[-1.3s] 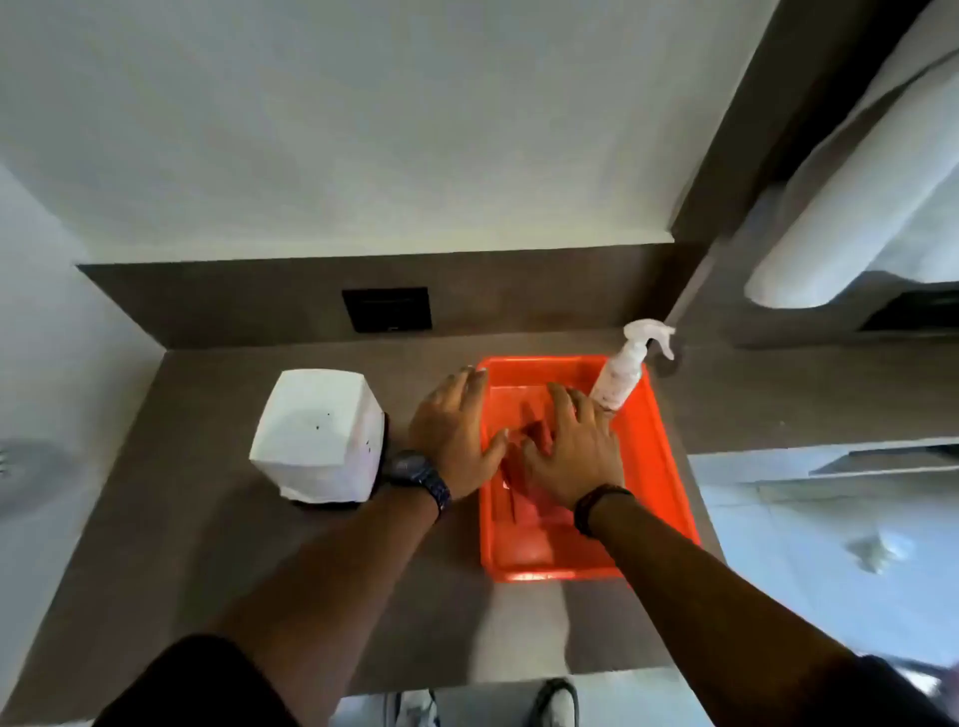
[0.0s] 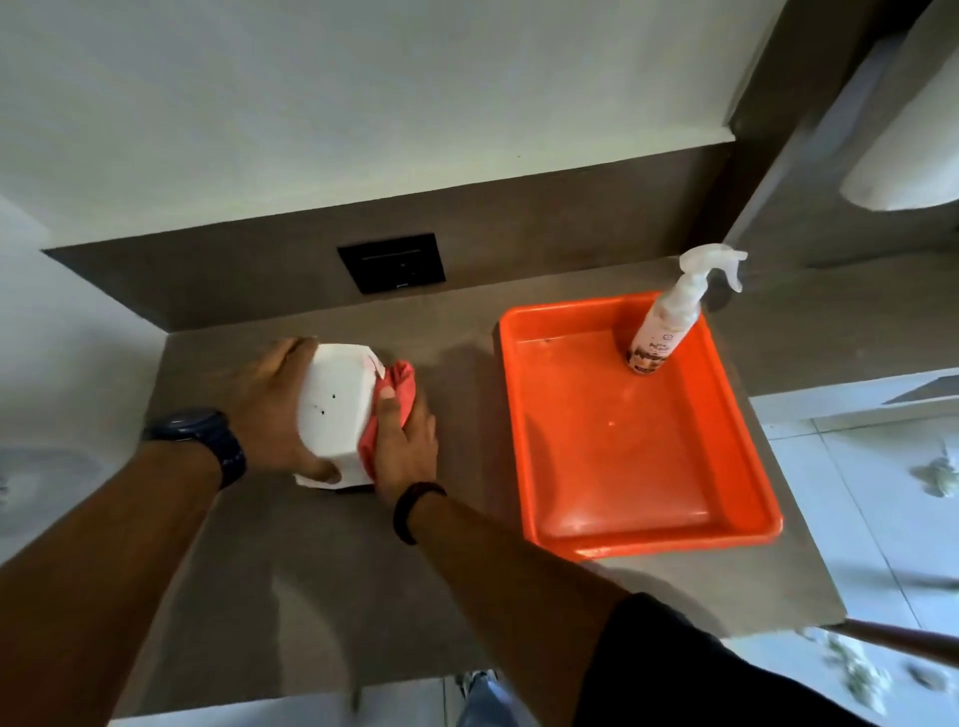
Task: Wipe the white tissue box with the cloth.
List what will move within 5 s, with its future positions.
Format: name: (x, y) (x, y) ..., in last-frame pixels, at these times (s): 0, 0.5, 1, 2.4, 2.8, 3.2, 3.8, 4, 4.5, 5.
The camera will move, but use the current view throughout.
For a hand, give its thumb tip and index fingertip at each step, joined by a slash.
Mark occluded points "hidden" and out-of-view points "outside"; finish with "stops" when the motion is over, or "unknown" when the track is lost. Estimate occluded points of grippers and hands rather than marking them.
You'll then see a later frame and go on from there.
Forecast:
red cloth: (390, 402) (371, 390) (378, 392) (319, 357) (313, 369) (396, 350) (434, 356) (433, 356) (426, 372) (369, 388)
white tissue box: (337, 415) (333, 412) (333, 412) (320, 420) (324, 416) (330, 406) (344, 414) (338, 392) (315, 392) (321, 388)
left hand: (340, 485)/(313, 344) (345, 470)/(321, 350) (340, 472)/(319, 349) (328, 458)/(278, 293) (333, 459)/(281, 300) (343, 446)/(267, 308) (312, 448)/(351, 345) (373, 384)/(319, 329) (365, 395)/(297, 274) (319, 438)/(309, 305)
right hand: (386, 387)/(402, 362) (363, 394)/(391, 361) (373, 392)/(396, 362) (319, 379)/(308, 344) (323, 403)/(310, 360) (390, 344)/(388, 329) (447, 324)/(435, 316) (449, 326)/(436, 320) (441, 340)/(428, 334) (366, 351)/(369, 354)

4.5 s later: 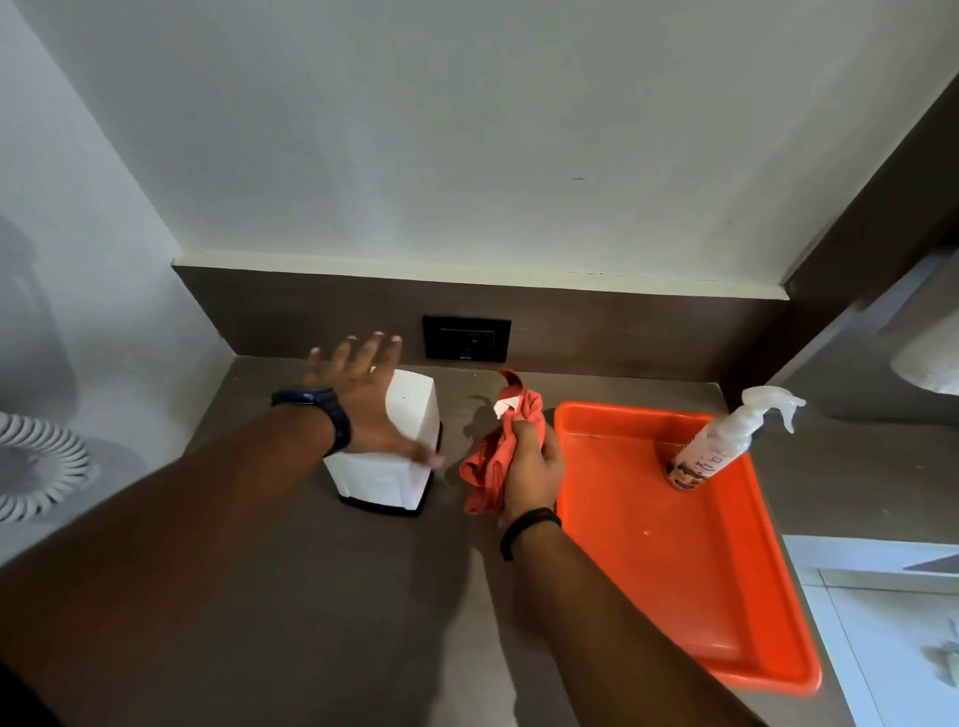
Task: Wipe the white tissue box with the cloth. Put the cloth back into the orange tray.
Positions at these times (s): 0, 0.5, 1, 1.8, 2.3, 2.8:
red cloth: (499, 447) (433, 450) (430, 439) (407, 398) (497, 415) (596, 520)
left hand: (440, 457)/(395, 333) (378, 488)/(392, 361) (382, 485)/(394, 362) (389, 486)/(403, 374) (386, 488)/(390, 362) (585, 519)/(563, 427)
right hand: (512, 420)/(502, 411) (439, 415)/(432, 417) (431, 405)/(424, 406) (402, 412)/(407, 385) (494, 413)/(492, 400) (591, 524)/(613, 484)

